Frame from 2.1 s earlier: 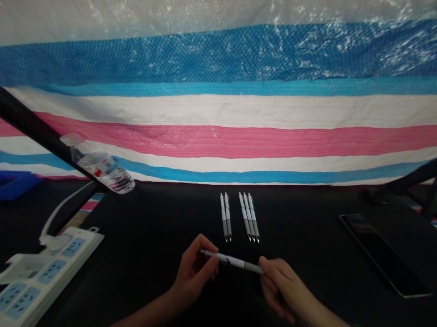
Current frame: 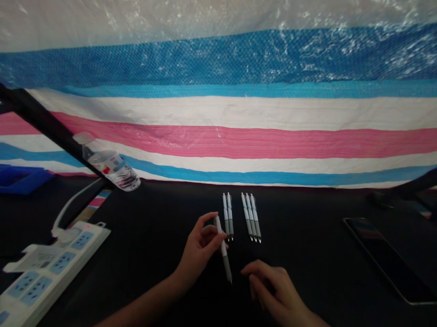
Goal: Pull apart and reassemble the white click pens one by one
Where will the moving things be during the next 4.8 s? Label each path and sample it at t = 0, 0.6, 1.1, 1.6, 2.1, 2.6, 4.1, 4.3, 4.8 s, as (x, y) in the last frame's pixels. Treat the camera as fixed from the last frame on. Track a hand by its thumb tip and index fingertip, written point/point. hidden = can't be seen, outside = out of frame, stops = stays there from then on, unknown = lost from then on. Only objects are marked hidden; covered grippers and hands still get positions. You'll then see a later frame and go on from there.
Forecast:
white click pen with gray grip: (224, 249) (223, 217) stops
white click pen with gray grip: (247, 216) (247, 216) (244, 226) (273, 256) (243, 264) (244, 272) (238, 261) (234, 254) (229, 249)
left hand: (225, 233)/(217, 214) (225, 212)/(221, 195) (218, 246)/(218, 230) (213, 251)/(214, 237) (222, 267)/(220, 265) (223, 264)/(217, 273) (213, 258)/(210, 262) (209, 251)/(207, 257) (203, 245)/(202, 249)
right hand: (247, 274)/(240, 278) (262, 254)/(245, 243) (249, 262)/(241, 258) (288, 260)/(292, 265) (268, 255)/(260, 261) (256, 272)/(248, 272) (263, 255)/(262, 276) (264, 257)/(263, 264) (283, 254)/(282, 260)

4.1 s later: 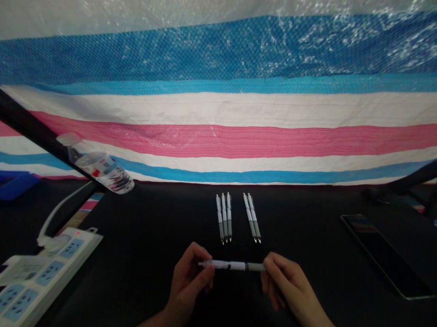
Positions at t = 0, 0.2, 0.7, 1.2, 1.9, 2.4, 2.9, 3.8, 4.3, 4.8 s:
white click pen with gray grip: (236, 265) (233, 258) (227, 253) (234, 263) (233, 263) (234, 265) (231, 263) (219, 260) (219, 257) (215, 227)
left hand: (211, 263)/(208, 266) (207, 256)/(205, 261) (200, 250)/(199, 253) (212, 258)/(209, 262) (209, 259)/(207, 262) (211, 260)/(210, 264) (221, 258)/(219, 255) (217, 239)/(210, 221) (216, 237)/(207, 221) (216, 214)/(209, 200)
right hand: (262, 258)/(261, 279) (264, 260)/(263, 267) (283, 256)/(282, 262) (260, 268)/(256, 269) (260, 264)/(259, 284) (260, 267)/(258, 282) (251, 277)/(254, 294) (247, 285)/(238, 285) (247, 282)/(239, 284) (250, 274)/(241, 275)

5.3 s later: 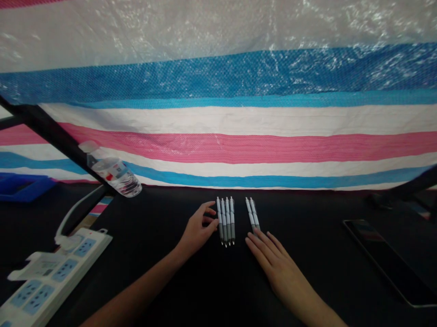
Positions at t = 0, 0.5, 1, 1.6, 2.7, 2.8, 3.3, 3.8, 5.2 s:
white click pen with gray grip: (251, 220) (254, 229) (262, 242) (256, 252) (242, 272) (243, 272) (243, 264) (239, 262) (227, 250)
left hand: (219, 221)/(216, 205) (225, 259)/(226, 245) (222, 261)/(223, 252) (231, 282)/(228, 243) (228, 270)/(221, 274) (228, 271)/(221, 274) (227, 263)/(223, 265) (218, 259)/(217, 263) (203, 246)/(203, 252)
right hand: (265, 257)/(245, 243) (256, 267)/(246, 262) (282, 280)/(269, 277) (285, 253)/(287, 253) (259, 268)/(255, 284) (258, 269)/(253, 281) (261, 267)/(254, 263) (262, 259)/(260, 279) (283, 255)/(281, 260)

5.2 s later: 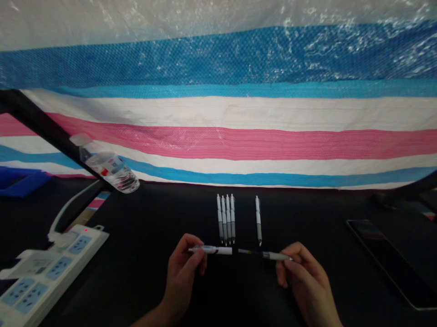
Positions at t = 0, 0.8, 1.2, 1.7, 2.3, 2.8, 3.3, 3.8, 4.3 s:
white click pen with gray grip: (228, 251) (237, 262) (234, 268) (234, 266) (234, 266) (235, 264) (222, 256) (219, 262) (220, 261)
left hand: (203, 245)/(203, 251) (215, 256)/(213, 260) (218, 263)/(215, 267) (217, 259)/(215, 263) (218, 259)/(216, 262) (221, 258)/(219, 260) (218, 248)/(216, 234) (219, 248)/(210, 226) (220, 245)/(209, 225)
right hand: (286, 256)/(284, 261) (268, 268)/(263, 268) (262, 273)/(258, 287) (262, 268)/(258, 284) (259, 273)/(257, 289) (261, 265)/(264, 298) (253, 280)/(240, 285) (251, 281)/(239, 284) (251, 283)/(239, 283)

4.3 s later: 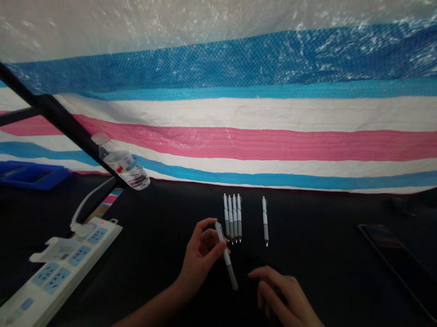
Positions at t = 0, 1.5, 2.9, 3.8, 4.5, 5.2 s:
white click pen with gray grip: (227, 257) (226, 217) stops
white click pen with gray grip: (265, 221) (265, 221) (248, 273) (246, 265) (245, 260) (237, 251)
left hand: (227, 241)/(217, 223) (221, 223)/(221, 206) (230, 265)/(224, 270) (225, 260)/(222, 265) (224, 254)/(220, 261) (209, 245)/(208, 253)
right hand: (257, 281)/(246, 281) (270, 264)/(257, 255) (273, 267)/(264, 275) (276, 262)/(271, 282) (275, 261)/(270, 271) (293, 258)/(291, 260)

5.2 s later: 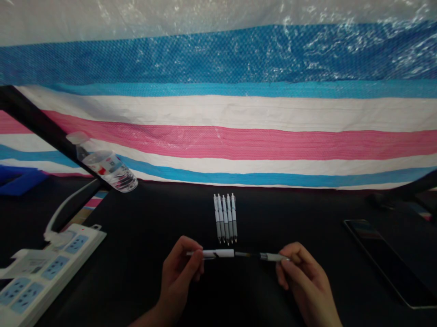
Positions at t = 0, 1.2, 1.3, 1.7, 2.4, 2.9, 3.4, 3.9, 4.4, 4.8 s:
white click pen with gray grip: (228, 253) (235, 266) (235, 265) (235, 265) (234, 262) (221, 255) (222, 262) (220, 262) (222, 266) (215, 240)
left hand: (199, 249)/(199, 257) (216, 261)/(211, 265) (214, 260)/(209, 263) (214, 258)/(209, 261) (218, 255)/(213, 251) (220, 250)/(221, 236) (223, 253)/(216, 225) (221, 254)/(214, 223) (222, 253)/(216, 225) (218, 231)/(210, 203)
right hand: (284, 257)/(281, 259) (265, 272)/(258, 268) (263, 271)/(260, 273) (263, 273)/(257, 282) (258, 271)/(260, 295) (245, 290)/(240, 292) (246, 288)/(239, 289) (246, 289)/(238, 286) (245, 286)/(238, 287) (243, 285)/(236, 285)

